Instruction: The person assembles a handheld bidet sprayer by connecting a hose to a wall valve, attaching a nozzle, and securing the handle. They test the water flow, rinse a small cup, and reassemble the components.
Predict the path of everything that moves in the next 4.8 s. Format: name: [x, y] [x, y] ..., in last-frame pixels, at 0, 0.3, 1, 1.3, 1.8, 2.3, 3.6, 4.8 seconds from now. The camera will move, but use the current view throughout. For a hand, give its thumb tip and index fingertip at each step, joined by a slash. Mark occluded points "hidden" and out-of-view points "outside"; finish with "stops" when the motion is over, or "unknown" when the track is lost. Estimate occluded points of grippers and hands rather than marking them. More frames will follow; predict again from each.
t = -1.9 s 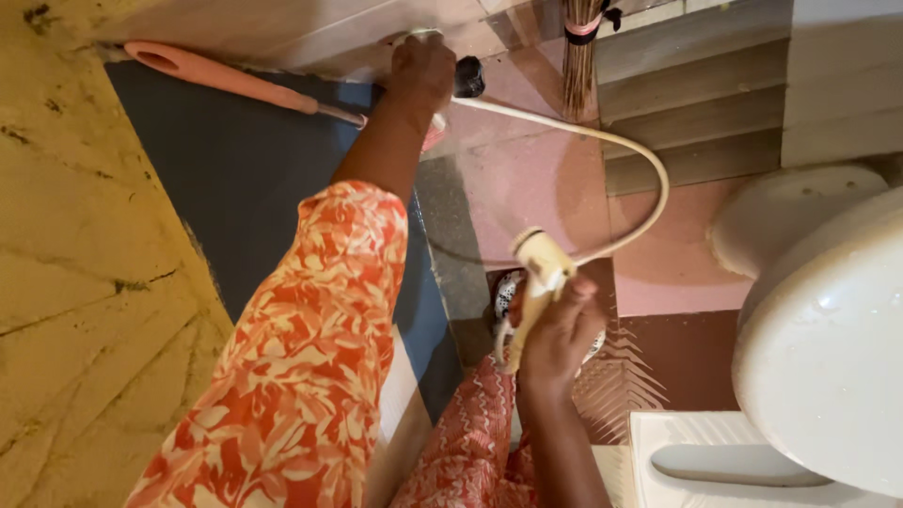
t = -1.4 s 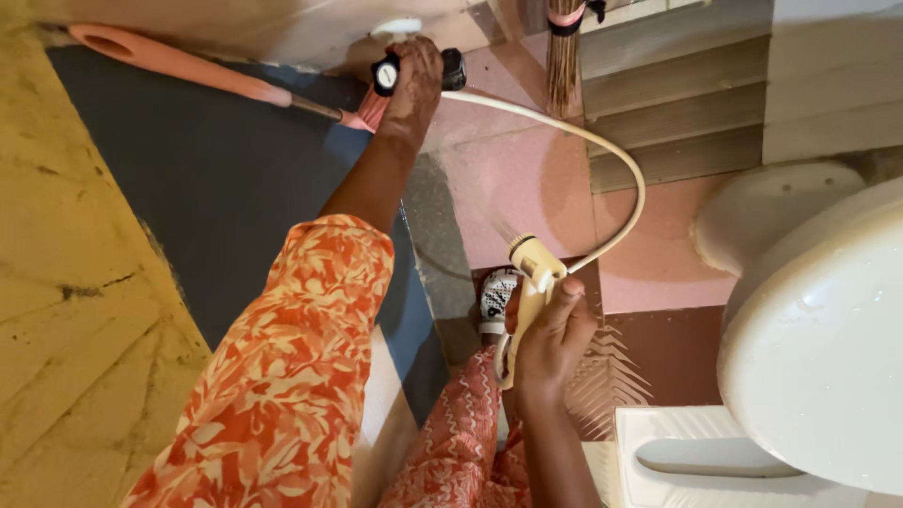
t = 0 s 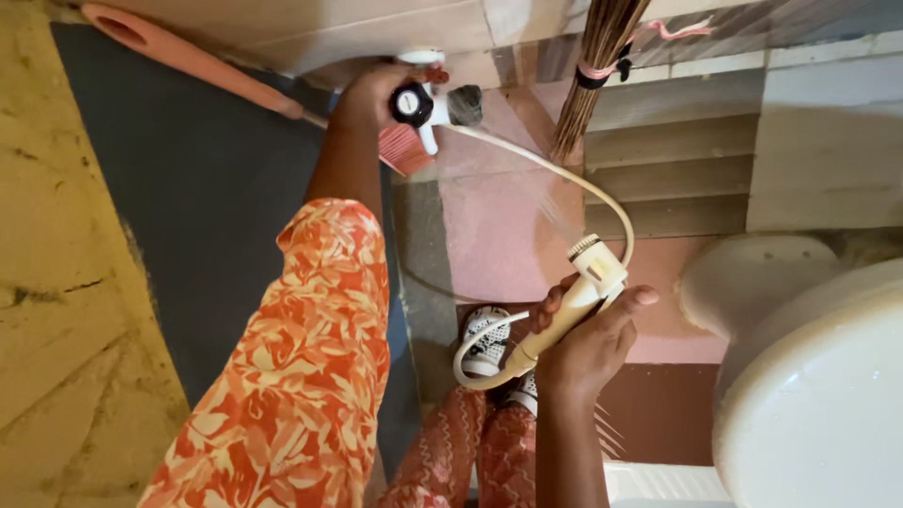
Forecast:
cream handheld bidet sprayer: [583, 294] [523, 317] [573, 498] outside outside hidden hidden hidden
white flexible hose: [618, 212] [626, 236] [705, 307] [768, 489] outside hidden hidden hidden
left hand: [433, 60]/[438, 58] [377, 86]/[406, 80] [511, 349]/[513, 351] [501, 316]/[503, 339] [479, 407]/[498, 377] [710, 280]/[743, 286] unknown
right hand: [656, 295]/[568, 286] [563, 333]/[510, 316] outside outside outside unknown

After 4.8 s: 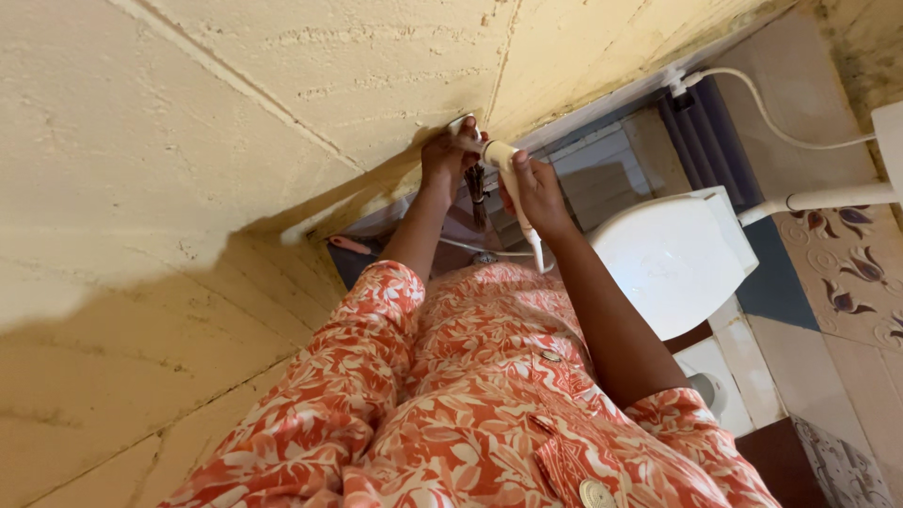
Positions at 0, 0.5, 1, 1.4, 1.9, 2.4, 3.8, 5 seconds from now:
cream handheld bidet sprayer: [508, 172] [506, 172] [530, 175] [525, 174] [521, 180] [518, 180] [541, 171] [759, 378]
white flexible hose: [497, 253] [499, 249] [505, 249] [501, 242] [503, 238] [499, 238] [510, 260] [596, 269]
left hand: [469, 120]/[473, 132] [461, 114]/[472, 122] [450, 126]/[465, 137] [437, 127]/[456, 131] [445, 131]/[468, 125] [460, 113]/[466, 123] [456, 109]/[466, 122] [712, 404]/[719, 370]
right hand: [525, 152]/[505, 185] [521, 153]/[501, 186] [549, 150]/[521, 181] [547, 150]/[517, 185] [541, 153]/[512, 189] [541, 152]/[511, 188] [563, 151]/[529, 185] [830, 404]/[792, 378]

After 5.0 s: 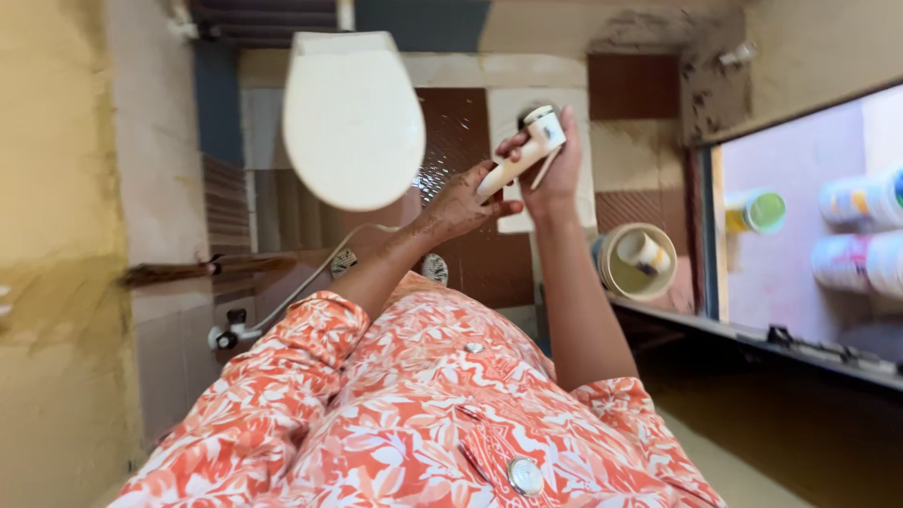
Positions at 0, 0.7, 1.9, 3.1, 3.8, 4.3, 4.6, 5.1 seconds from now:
cream handheld bidet sprayer: [521, 154] [531, 173] [530, 152] [547, 120] [533, 100] [525, 98] [521, 96] [519, 103]
white flexible hose: [346, 240] [417, 242] [441, 244] [453, 241] [457, 240] [458, 246] stops
left hand: [521, 210]/[506, 175] [520, 166]/[509, 205] [505, 119]/[504, 185] [529, 96]/[533, 153] [510, 97]/[525, 106] [503, 95]/[526, 96] [501, 93]/[517, 91] [499, 100]/[521, 111]
right hand: [570, 112]/[530, 131] [570, 141]/[569, 147] [583, 119]/[562, 121] [567, 113]/[577, 89] [531, 133]/[546, 96] [521, 123]/[539, 84] [527, 112]/[543, 75] [528, 110]/[555, 84]

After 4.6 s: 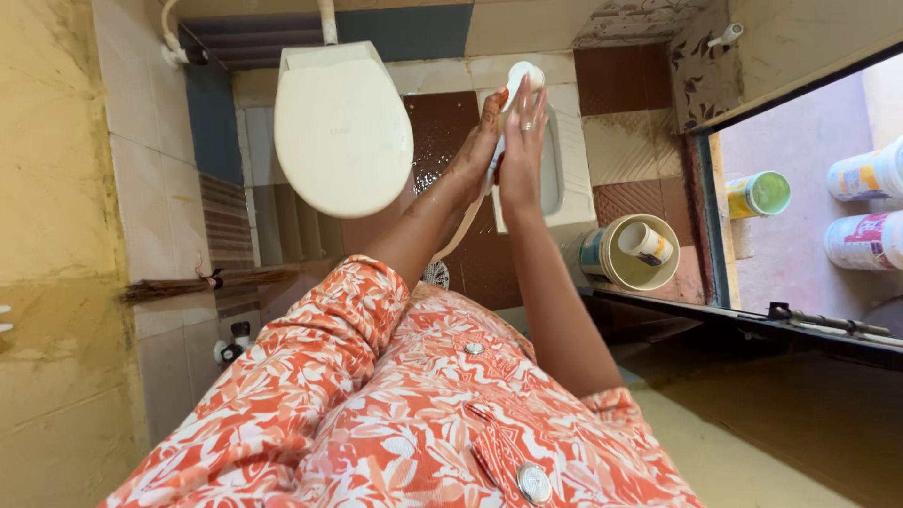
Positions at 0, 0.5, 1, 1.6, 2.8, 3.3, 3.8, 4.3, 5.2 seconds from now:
cream handheld bidet sprayer: [514, 90] [513, 97] [546, 140] [544, 173] [553, 137] [532, 162] [505, 161] [484, 145] [516, 163]
white flexible hose: [454, 243] [454, 245] [412, 206] [388, 206] [321, 294] [288, 315] [410, 249] [425, 251] [282, 319]
left hand: [493, 88]/[510, 86] [492, 96]/[515, 106] [557, 165]/[523, 143] [557, 201]/[516, 171] [564, 174]/[531, 127] [529, 190]/[504, 180] [485, 156]/[486, 191] [455, 119]/[466, 177] [510, 155]/[489, 198]
right hand: [520, 106]/[534, 69] [519, 104]/[547, 77] [569, 122]/[551, 119] [561, 110]/[562, 112] [573, 135]/[574, 122] [573, 131]/[556, 129] [534, 122]/[536, 125] [522, 122]/[520, 111] [545, 129]/[537, 141]

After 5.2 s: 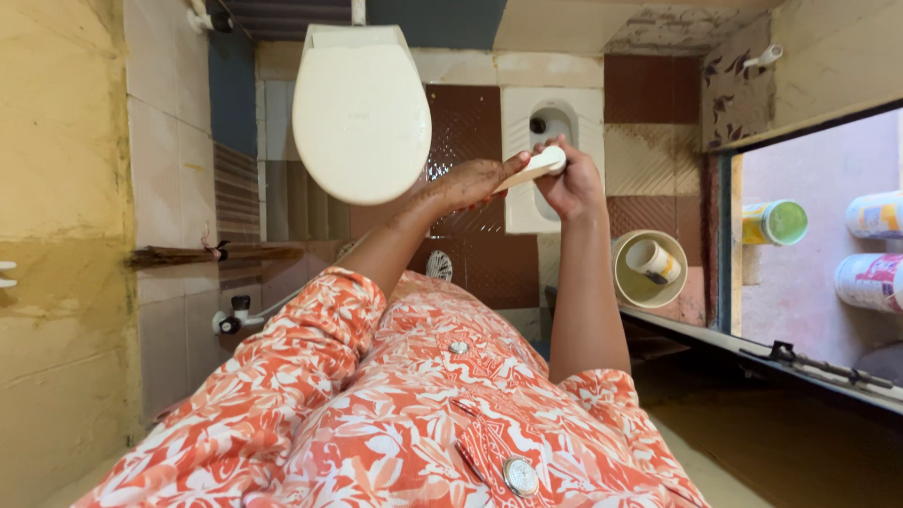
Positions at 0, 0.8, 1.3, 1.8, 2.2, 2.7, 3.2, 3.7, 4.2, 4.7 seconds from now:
cream handheld bidet sprayer: [531, 168] [509, 163] [488, 88] [499, 76] [526, 64] [486, 76] [502, 70] [418, 68] [365, 84] [342, 76]
white flexible hose: [279, 303] [397, 258] [458, 234] [466, 220] [458, 233] [472, 223] [447, 238] [443, 225] [433, 222] [446, 227]
left hand: [525, 159]/[499, 200] [500, 141]/[484, 189] [479, 106]/[498, 114] [520, 96]/[519, 110] [540, 84]/[543, 101] [514, 89]/[506, 95] [523, 92]/[524, 103] [446, 58]/[445, 70] [392, 60]/[392, 79] [370, 58]/[379, 69]
right hand: [563, 135]/[554, 147] [557, 143]/[558, 144] [490, 149]/[494, 126] [504, 146]/[491, 155] [488, 158]/[504, 170] [482, 151]/[482, 158] [471, 167]/[486, 179] [465, 172]/[480, 175] [443, 154]/[443, 154] [433, 208]/[451, 222]

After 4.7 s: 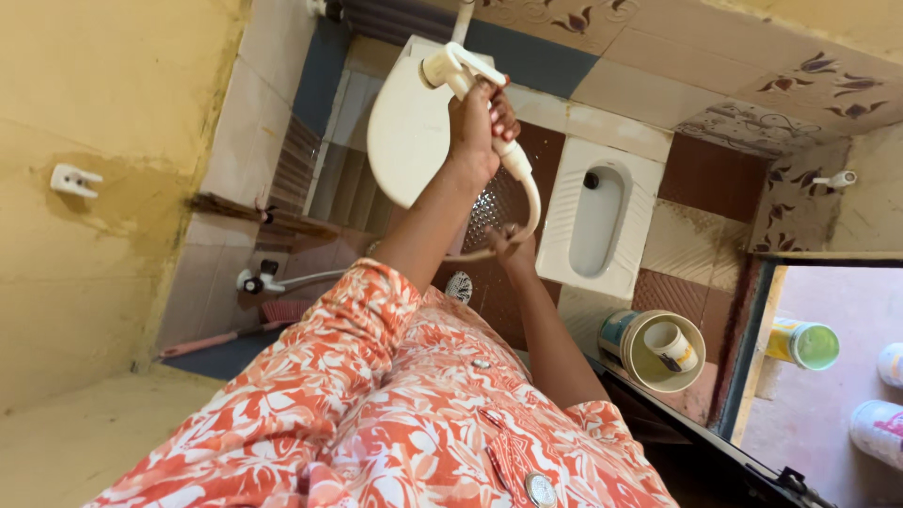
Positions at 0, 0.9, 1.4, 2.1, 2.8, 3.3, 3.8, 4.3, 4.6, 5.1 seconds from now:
cream handheld bidet sprayer: [466, 87] [443, 148] [447, 141] [404, 184] [435, 226] [408, 221] [404, 227] [398, 230] stops
white flexible hose: [501, 248] [441, 271] [362, 274] [340, 275] [371, 205] [362, 199] [356, 201] [350, 204] stops
black valve knob: [268, 267] [268, 267] [268, 267] [268, 267] [271, 224] [284, 227] [272, 235] [269, 234] [271, 236] hidden
left hand: [495, 80]/[500, 92] [464, 155]/[478, 150] [457, 147]/[470, 140] [423, 181]/[419, 188] [290, 234]/[269, 225] [297, 233]/[279, 228] [272, 237]/[270, 235] [280, 247]/[265, 242] [275, 245]/[271, 237] [281, 248]/[275, 243]
right hand: [488, 228]/[500, 246] [439, 229]/[446, 230] [461, 219]/[463, 227] [418, 223]/[420, 199] [424, 250]/[428, 249] [400, 248]/[403, 246] [399, 251]/[404, 253] [394, 252]/[398, 253] [390, 258]/[392, 258] [387, 255]/[389, 255]

